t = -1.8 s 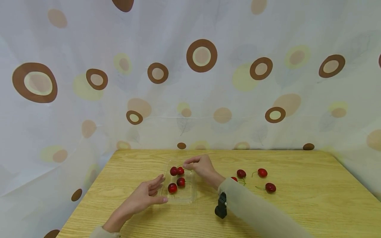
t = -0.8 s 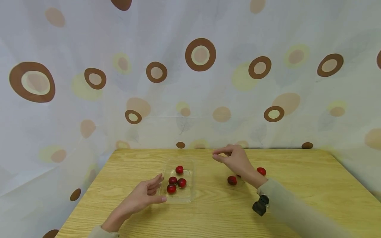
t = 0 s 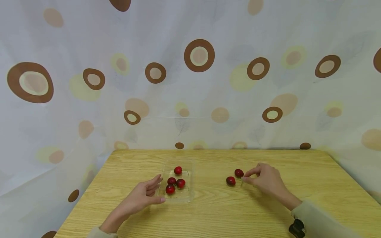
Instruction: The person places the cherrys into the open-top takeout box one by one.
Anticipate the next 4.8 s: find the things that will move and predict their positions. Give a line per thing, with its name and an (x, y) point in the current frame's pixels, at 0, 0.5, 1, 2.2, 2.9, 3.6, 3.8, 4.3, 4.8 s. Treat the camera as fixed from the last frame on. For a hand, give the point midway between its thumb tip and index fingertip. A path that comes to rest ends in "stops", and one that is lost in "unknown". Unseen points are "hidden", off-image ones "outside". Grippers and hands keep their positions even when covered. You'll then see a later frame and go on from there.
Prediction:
red cherry: (231, 181) (231, 181) (231, 181) (231, 181) (228, 182) (222, 169) (220, 167) (211, 163) (199, 161)
right hand: (245, 176) (243, 184) (242, 186) (243, 182) (241, 179) (237, 170) (235, 168) (227, 164) (215, 162)

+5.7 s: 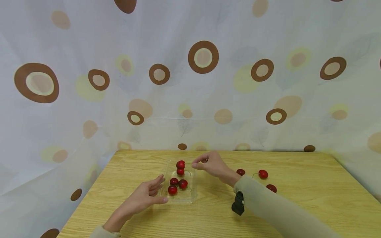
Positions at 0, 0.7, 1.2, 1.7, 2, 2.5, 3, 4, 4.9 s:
red cherry: (181, 165) (176, 167) (175, 169) (174, 170) (173, 171) (174, 176) stops
right hand: (197, 164) (192, 165) (190, 166) (189, 167) (188, 168) (188, 167) (211, 158) (249, 176) (247, 180)

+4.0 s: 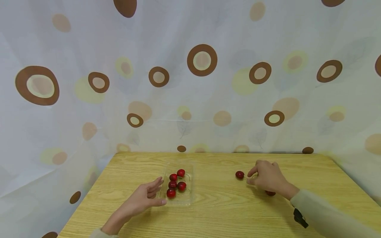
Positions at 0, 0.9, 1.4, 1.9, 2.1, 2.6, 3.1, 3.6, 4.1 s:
dark red cherry: (240, 175) (236, 179) (237, 179) (233, 179) (233, 179) (223, 174) (211, 171) (198, 169) (184, 169)
right hand: (248, 178) (246, 182) (247, 182) (243, 175) (242, 173) (235, 169) (225, 166) (212, 164) (199, 163)

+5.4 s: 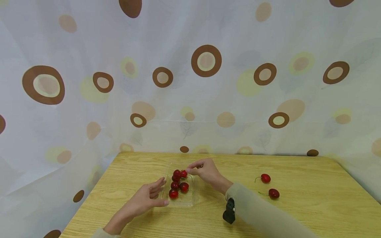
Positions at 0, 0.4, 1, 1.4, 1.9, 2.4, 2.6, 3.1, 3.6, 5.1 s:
dark red cherry: (177, 175) (176, 175) (183, 181) stops
right hand: (191, 168) (189, 169) (192, 167) (207, 161) (235, 161) (252, 177) (256, 182) (260, 191) (260, 193) (264, 185)

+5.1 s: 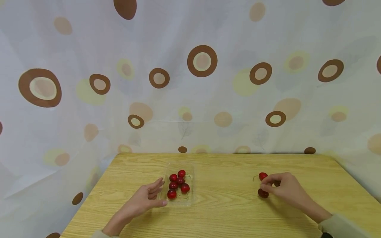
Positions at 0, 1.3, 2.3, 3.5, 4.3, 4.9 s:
dark red cherry: (263, 193) (246, 192) (207, 173) (179, 179) (175, 182) (180, 191)
right hand: (262, 183) (261, 190) (223, 172) (196, 175) (192, 178) (201, 178)

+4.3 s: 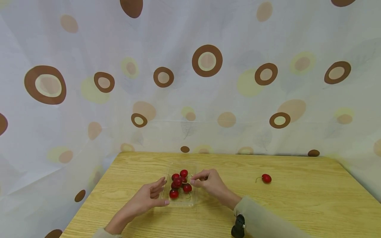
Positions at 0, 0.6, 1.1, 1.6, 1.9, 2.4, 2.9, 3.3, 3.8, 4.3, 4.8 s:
dark red cherry: (177, 182) (182, 191) stops
bright red cherry: (267, 178) (267, 178) (267, 178) (267, 178) (267, 178) (267, 178) (267, 178) (264, 179) (260, 182) (255, 192) (259, 194)
right hand: (194, 178) (204, 179) (229, 181) (247, 176) (253, 175) (257, 175) (256, 178) (257, 179) (252, 182) (254, 183) (267, 184)

